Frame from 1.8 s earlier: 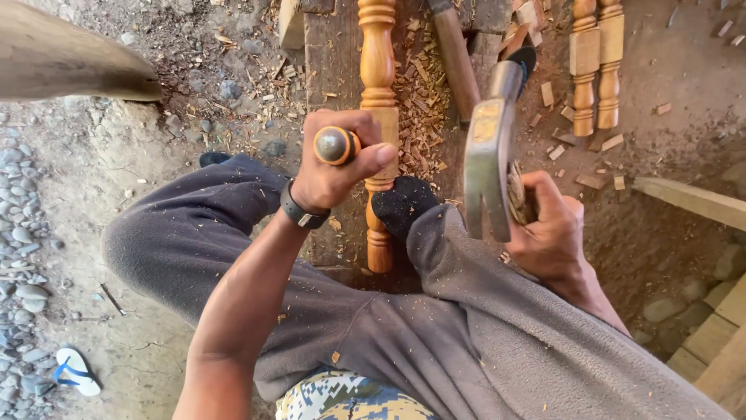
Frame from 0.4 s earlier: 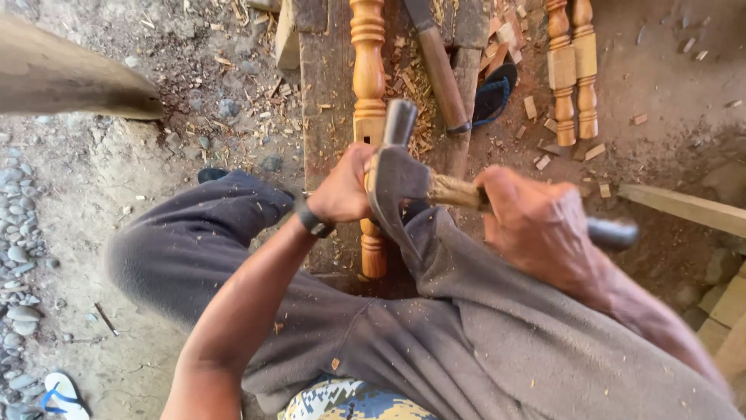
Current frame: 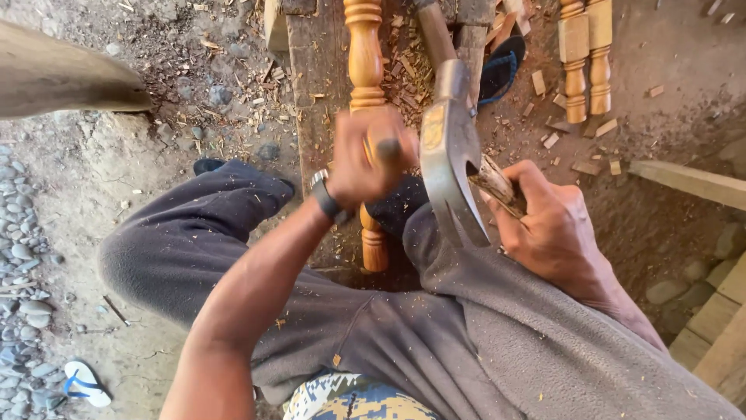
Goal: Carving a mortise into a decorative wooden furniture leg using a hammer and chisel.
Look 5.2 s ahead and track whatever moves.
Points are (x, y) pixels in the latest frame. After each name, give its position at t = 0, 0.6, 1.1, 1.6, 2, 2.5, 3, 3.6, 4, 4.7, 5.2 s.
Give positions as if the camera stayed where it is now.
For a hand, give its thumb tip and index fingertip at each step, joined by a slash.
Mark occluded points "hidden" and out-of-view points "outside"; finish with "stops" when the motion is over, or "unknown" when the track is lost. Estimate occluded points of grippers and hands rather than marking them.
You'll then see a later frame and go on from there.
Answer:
claw hammer: (476, 173) (503, 173) (530, 177) (535, 178) (512, 235) (518, 169) (534, 159) (534, 165) (499, 162) (430, 130) (424, 160)
chisel with orange and black handle: (380, 148) (371, 192) (355, 132) (384, 143) (397, 194) (383, 103) (383, 181) (387, 222) (388, 219) (380, 221) (382, 225)
left hand: (415, 149)/(400, 164) (419, 256)/(406, 235) (410, 138)/(379, 152) (429, 149)/(399, 162) (427, 207)/(404, 204) (420, 114)/(402, 125) (401, 208)/(403, 190) (432, 251)/(411, 242) (426, 266)/(412, 253) (414, 267)/(397, 258) (410, 261)/(403, 241)
right hand: (493, 199)/(499, 191) (498, 197)/(510, 196) (526, 196)/(537, 196) (515, 198)/(539, 197) (523, 206)/(537, 212) (507, 190)/(528, 191) (529, 184)/(540, 195) (525, 188)/(532, 195) (495, 198)/(498, 189) (429, 159)/(438, 144) (467, 189)/(470, 164)

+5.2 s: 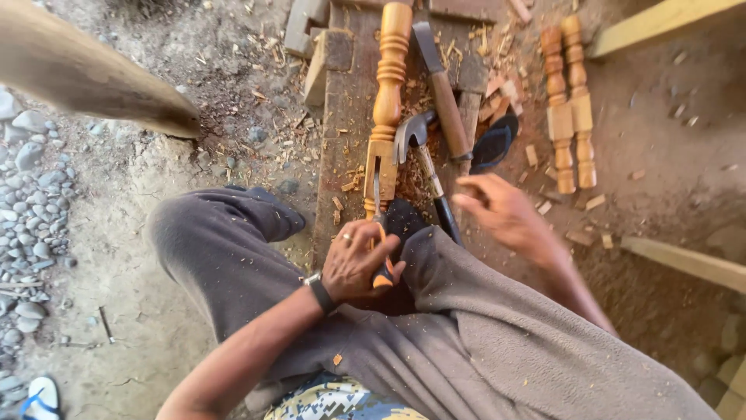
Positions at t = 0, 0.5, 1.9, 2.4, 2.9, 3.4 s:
chisel with orange and black handle: (379, 230) (383, 274) (475, 283) (463, 264) (391, 271) (352, 248)
turned wooden furniture leg with mortise: (382, 152) (382, 152) (243, 150) (312, 61) (273, 133) (221, 137)
left hand: (401, 266)/(396, 245) (400, 325)/(401, 307) (178, 74)/(174, 72) outside (159, 19)/(186, 46) (20, 38)/(23, 29)
right hand: (455, 206)/(459, 189) (531, 386)/(524, 346) (472, 308)/(449, 287) (461, 287)/(441, 268) (399, 304)/(397, 269) (363, 276)/(359, 239)

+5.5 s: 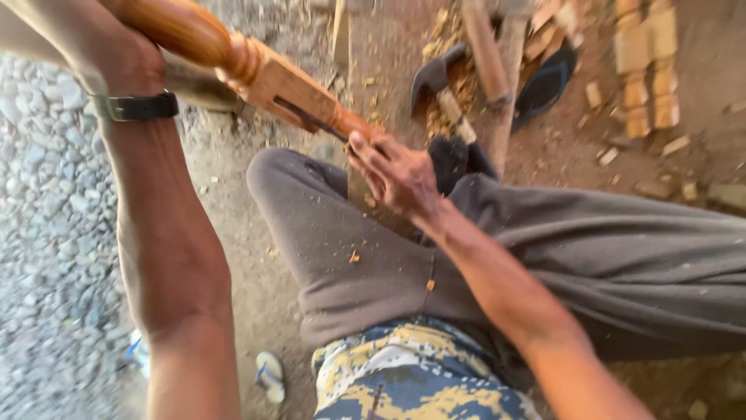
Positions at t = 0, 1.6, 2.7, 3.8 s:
chisel with orange and black handle: (347, 140) (344, 142) (366, 165) (384, 146)
right hand: (355, 163)/(349, 143) (353, 158)/(350, 135) (376, 187)/(378, 169) (392, 171)/(400, 153)

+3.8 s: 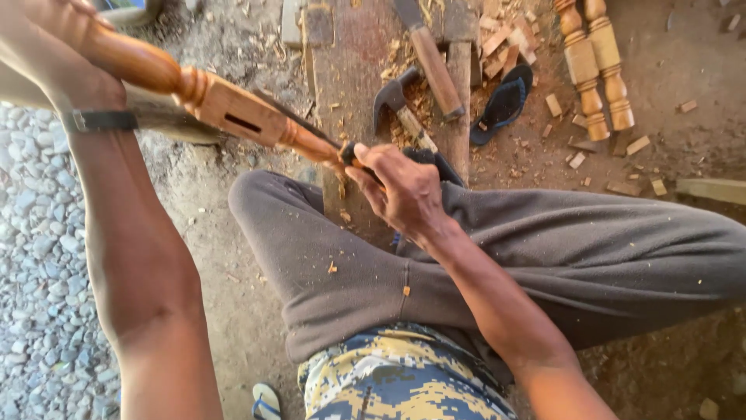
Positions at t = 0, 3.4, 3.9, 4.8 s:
chisel with orange and black handle: (342, 150) hidden hidden (371, 151)
turned wooden furniture leg with mortise: (216, 100) (371, 120) (376, 119) (374, 115)
left hand: (0, 1)/(59, 10) (367, 109)/(357, 97) (398, 195)/(370, 168) (401, 160)/(411, 140)

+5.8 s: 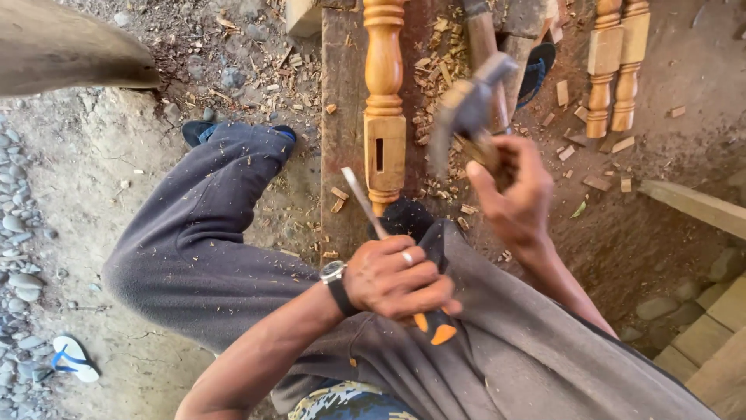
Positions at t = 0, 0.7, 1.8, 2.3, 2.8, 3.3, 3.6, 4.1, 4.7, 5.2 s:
claw hammer: (480, 142) (562, 194) (582, 228) (565, 240) (547, 238) (489, 256) (487, 254) (628, 233) (527, 226) (597, 201)
chisel with orange and black handle: (394, 251) (417, 212) (438, 200) (395, 240) (384, 236) (362, 206) (386, 264) (396, 217) (382, 212) (310, 113)
left hand: (452, 311)/(443, 288) (483, 261)/(452, 247) (468, 191)/(459, 183) (448, 261)/(417, 264) (433, 242)/(417, 237) (411, 183)/(395, 192) (411, 272)/(402, 248) (452, 221)/(422, 224) (430, 211)/(406, 206) (354, 123)/(313, 99)
right hand: (470, 163)/(486, 150) (549, 205)/(531, 213) (565, 261)/(593, 244) (563, 273)/(590, 268) (543, 270)/(552, 245) (466, 287)/(490, 238) (482, 277)/(492, 244) (625, 265)/(617, 247) (536, 256)/(538, 232) (592, 227)/(599, 214)

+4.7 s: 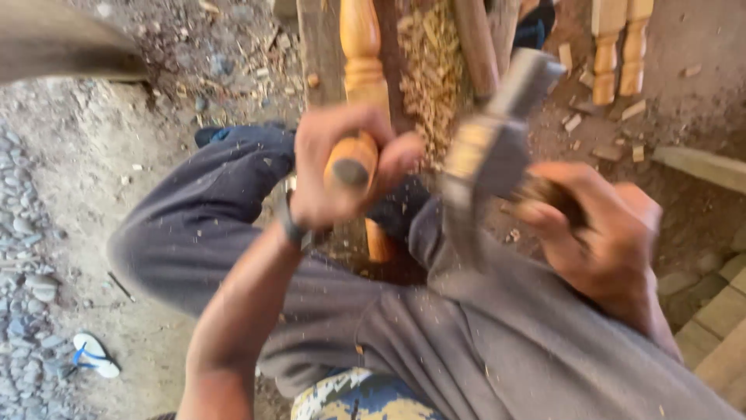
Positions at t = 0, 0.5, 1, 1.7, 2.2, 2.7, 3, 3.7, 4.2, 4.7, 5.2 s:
claw hammer: (519, 175) (598, 150) (583, 148) (466, 186) (466, 207) (466, 194) (543, 155) (559, 166) (494, 200) (567, 188) (699, 207)
chisel with orange and black handle: (353, 161) (262, 65) (307, 106) (359, 166) (364, 166) (364, 165) (353, 102) (401, 127) (388, 172) (341, 36) (442, 82)
left hand: (399, 152)/(382, 158) (305, 54)/(263, 34) (359, 94)/(335, 109) (395, 192)/(403, 168) (397, 194)/(404, 176) (392, 191)/(390, 181) (398, 68)/(388, 96) (447, 145)/(399, 144) (407, 188)/(388, 177) (394, 24)/(379, 46) (442, 138)/(459, 124)
right hand: (528, 206)/(532, 183) (591, 174)/(602, 163) (579, 174)/(588, 165) (468, 229)/(476, 170) (471, 255)/(476, 194) (460, 229)/(469, 186) (545, 190)/(548, 161) (566, 206)/(571, 178) (497, 231)/(507, 188) (575, 227)/(576, 213) (742, 186)/(637, 184)

